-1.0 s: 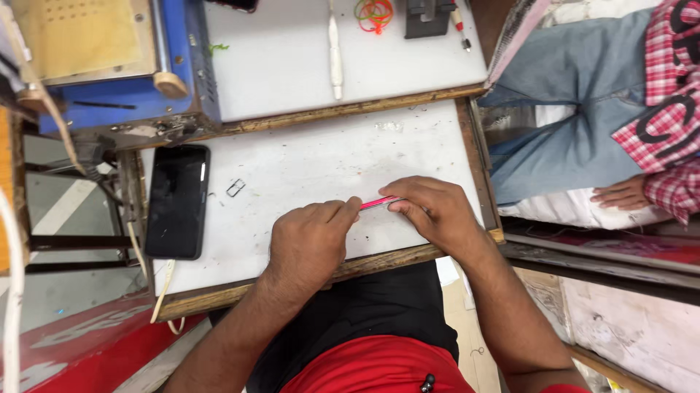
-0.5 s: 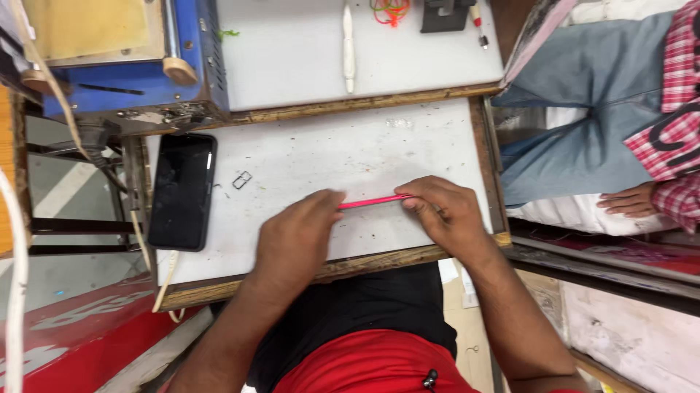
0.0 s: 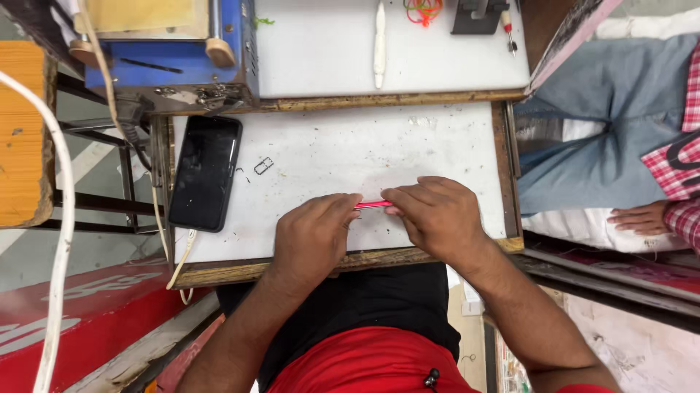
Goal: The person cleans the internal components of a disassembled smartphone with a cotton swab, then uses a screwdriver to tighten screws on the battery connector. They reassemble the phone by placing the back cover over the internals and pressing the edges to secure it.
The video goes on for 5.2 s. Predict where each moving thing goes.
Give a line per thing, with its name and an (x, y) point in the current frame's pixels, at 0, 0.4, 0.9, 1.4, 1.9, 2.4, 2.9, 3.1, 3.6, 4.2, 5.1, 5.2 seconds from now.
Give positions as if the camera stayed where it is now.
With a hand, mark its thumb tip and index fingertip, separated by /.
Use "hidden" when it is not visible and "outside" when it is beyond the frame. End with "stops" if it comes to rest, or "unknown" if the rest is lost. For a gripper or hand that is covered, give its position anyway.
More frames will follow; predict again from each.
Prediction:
red smartphone with white front: (373, 204) (381, 190) (403, 182) (408, 186) (415, 184) (419, 183) (423, 194) (424, 197) (432, 200) (421, 202) (404, 197) (396, 199)
left hand: (357, 212)/(353, 193) (358, 202)/(364, 180) (380, 190)/(385, 166) (400, 194)/(400, 172) (414, 188)/(412, 167) (407, 184)/(413, 169) (402, 193)/(417, 181) (400, 197)/(418, 186) (403, 206)/(408, 179) (388, 209)/(406, 187) (265, 185)/(251, 165) (260, 188)/(247, 173)
right hand: (387, 210)/(386, 193) (393, 195)/(388, 176) (417, 194)/(418, 163) (417, 195)/(420, 177) (421, 190)/(427, 177) (419, 195)/(437, 183) (421, 206)/(440, 188) (419, 201)/(437, 187) (447, 208)/(463, 185) (441, 205)/(433, 191) (413, 205)/(419, 184) (402, 209)/(409, 192)

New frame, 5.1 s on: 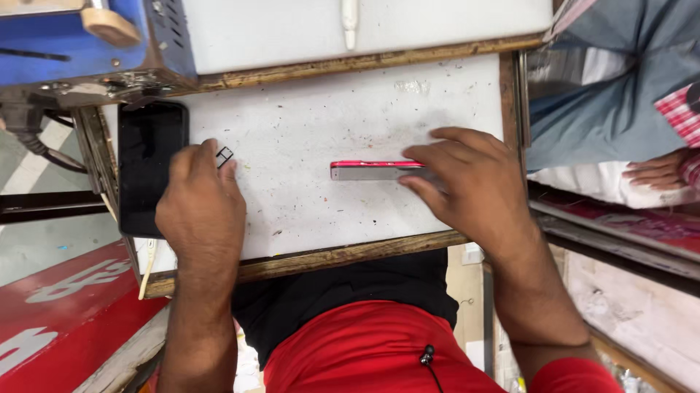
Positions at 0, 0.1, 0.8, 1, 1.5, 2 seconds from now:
red smartphone with white front: (394, 170) (384, 173) (442, 164) (435, 169) (433, 182) (424, 180)
small SIM card tray: (222, 157) (225, 155) (345, 176) (367, 165) (388, 156) (402, 150)
left hand: (235, 163)/(214, 141) (231, 165)/(213, 149) (343, 179)/(340, 168) (369, 170)/(362, 154) (384, 149)/(381, 154) (393, 139)/(383, 154)
right hand: (405, 179)/(411, 154) (393, 183)/(400, 163) (444, 152)/(430, 138) (438, 157)/(426, 137) (435, 167)/(419, 143) (417, 174)/(413, 137)

